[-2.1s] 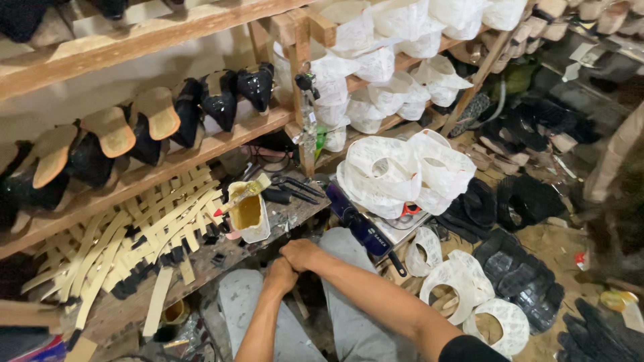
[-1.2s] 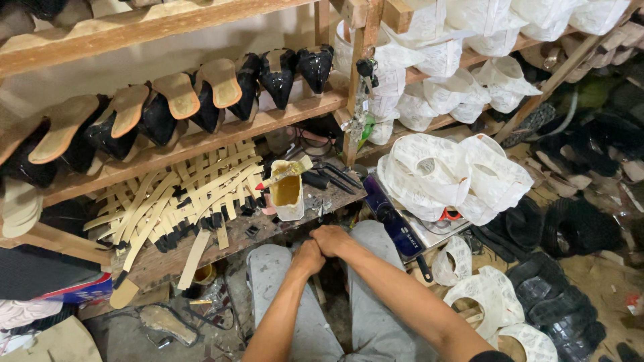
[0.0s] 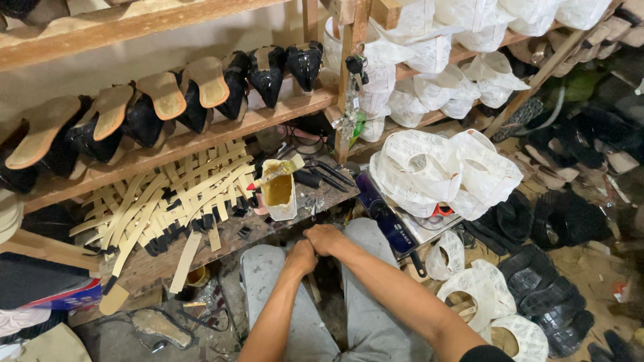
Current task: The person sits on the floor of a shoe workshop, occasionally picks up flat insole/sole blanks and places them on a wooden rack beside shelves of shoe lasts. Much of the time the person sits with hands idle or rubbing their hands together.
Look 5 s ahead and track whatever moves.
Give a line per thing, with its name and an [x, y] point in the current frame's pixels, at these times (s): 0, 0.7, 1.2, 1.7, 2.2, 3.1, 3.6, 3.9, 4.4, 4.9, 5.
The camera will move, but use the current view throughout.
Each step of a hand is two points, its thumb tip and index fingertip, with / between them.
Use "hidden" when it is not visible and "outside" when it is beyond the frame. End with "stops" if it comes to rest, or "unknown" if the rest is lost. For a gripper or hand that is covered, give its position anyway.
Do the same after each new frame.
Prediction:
left hand: [313, 258]/[312, 252] [323, 243]/[322, 237] [316, 244]/[316, 240] [319, 247]/[318, 241] [323, 231]/[326, 234] [332, 244]/[333, 235] [328, 244]/[331, 237] [333, 241]/[336, 234] [342, 238]/[346, 232] [330, 240]/[333, 233] [328, 240]/[331, 233]
right hand: [312, 245]/[306, 239] [321, 232]/[317, 226] [317, 234]/[312, 227] [319, 234]/[314, 229] [364, 252]/[390, 257] [368, 279]/[384, 293] [368, 281]/[384, 294] [371, 278]/[387, 291] [371, 277]/[388, 289] [355, 279]/[371, 290] [355, 280]/[370, 291]

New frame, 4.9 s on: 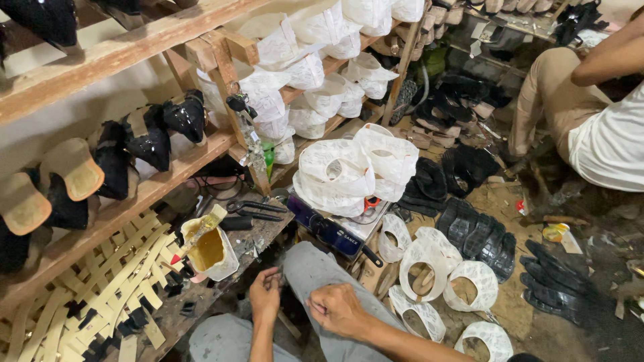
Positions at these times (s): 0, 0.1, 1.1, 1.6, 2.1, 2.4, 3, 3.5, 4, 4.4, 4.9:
left hand: [276, 274]/[278, 266] [275, 276]/[276, 267] [277, 259]/[281, 252] [276, 267]/[276, 260] [277, 265]/[277, 260] [277, 266]/[278, 260] [279, 268]/[280, 260] [279, 267]/[280, 261] [277, 270]/[278, 264] [263, 290]/[265, 282] outside
right hand: [310, 305]/[328, 307] [310, 305]/[328, 309] [297, 269]/[298, 231] [299, 272]/[294, 246] [304, 262]/[299, 240] [308, 258]/[306, 242] [309, 262]/[307, 238] [305, 265]/[303, 245] [297, 273]/[296, 258] [283, 308]/[279, 290] [289, 289]/[287, 279]

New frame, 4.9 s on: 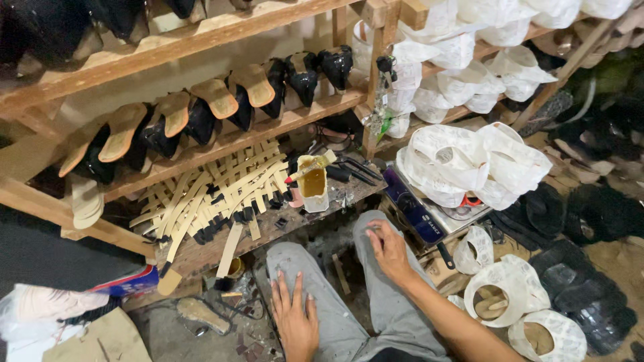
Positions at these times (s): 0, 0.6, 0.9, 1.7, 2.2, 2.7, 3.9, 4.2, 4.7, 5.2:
left hand: [309, 296]/[298, 271] [317, 234]/[295, 219] [312, 230]/[289, 217] [373, 209]/[350, 188] [371, 208]/[368, 200] [339, 197]/[345, 201] [341, 190]/[332, 189] [346, 187]/[325, 178] [310, 210]/[299, 203] [317, 244]/[280, 232]
right hand: [370, 232]/[371, 223] [368, 195]/[366, 177] [361, 192]/[359, 175] [370, 206]/[372, 182] [373, 198]/[363, 179] [376, 170]/[340, 167] [394, 151]/[342, 158] [400, 151]/[341, 162] [376, 175]/[368, 159] [360, 218]/[371, 184]

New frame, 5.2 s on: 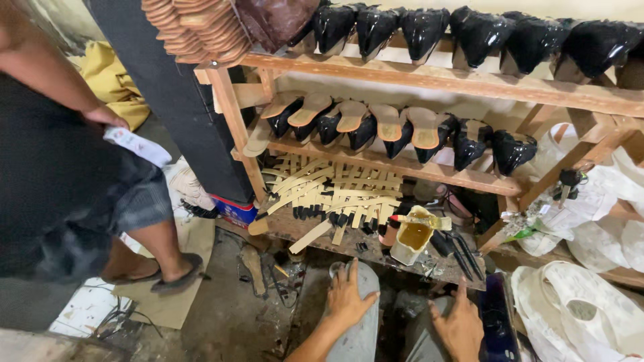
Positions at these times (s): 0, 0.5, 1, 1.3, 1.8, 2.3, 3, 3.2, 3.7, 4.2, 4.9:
left hand: [375, 294]/[352, 260] [373, 290]/[359, 268] [359, 296]/[345, 267] [362, 297]/[350, 267] [364, 310]/[354, 276] [418, 337]/[425, 326] [389, 296]/[396, 308] [360, 287]/[355, 288] [364, 280]/[349, 260] [365, 277]/[350, 258] [378, 288]/[378, 268]
right hand: [430, 305]/[464, 282] [423, 300]/[437, 287] [405, 282]/[425, 254] [403, 281]/[434, 251] [405, 304]/[443, 275] [422, 321]/[459, 306] [444, 314]/[459, 290] [458, 304]/[487, 293] [467, 286]/[445, 286] [454, 292]/[473, 275] [409, 311]/[447, 296]

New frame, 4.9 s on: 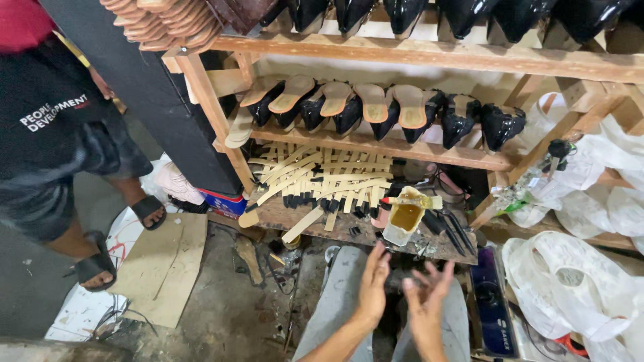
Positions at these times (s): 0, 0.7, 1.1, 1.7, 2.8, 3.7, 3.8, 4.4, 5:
left hand: [382, 263]/[380, 244] [416, 278]/[418, 280] [404, 264]/[411, 285] [423, 288]/[421, 286] [464, 286]/[439, 279] [445, 277]/[439, 245] [454, 283]/[440, 242] [450, 292]/[442, 259] [431, 265]/[430, 237]
right hand: [413, 283]/[449, 265] [427, 281]/[446, 252] [453, 276]/[471, 248] [431, 286]/[439, 247] [485, 281]/[454, 238] [488, 280]/[451, 239] [483, 284]/[457, 240] [480, 286]/[453, 241] [459, 294]/[497, 259]

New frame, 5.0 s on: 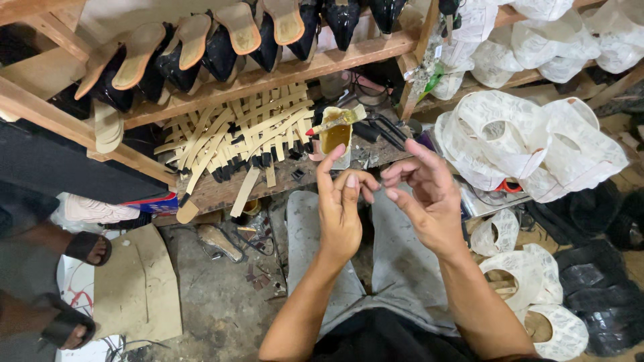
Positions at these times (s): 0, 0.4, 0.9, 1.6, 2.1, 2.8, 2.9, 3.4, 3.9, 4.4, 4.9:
left hand: [352, 178]/[344, 149] [353, 182]/[344, 155] [341, 178]/[328, 143] [344, 185]/[334, 148] [349, 192]/[341, 158] [331, 192]/[331, 157] [337, 193]/[336, 161] [314, 204]/[302, 183] [327, 200]/[312, 183] [318, 204]/[304, 189] [323, 219]/[315, 204]
right hand: [390, 192]/[411, 143] [384, 194]/[402, 146] [397, 198]/[417, 155] [384, 198]/[418, 144] [379, 200]/[396, 154] [381, 196]/[414, 144] [372, 201]/[400, 149] [393, 220]/[406, 183] [378, 205]/[405, 168] [389, 208]/[411, 177] [405, 264]/[424, 233]

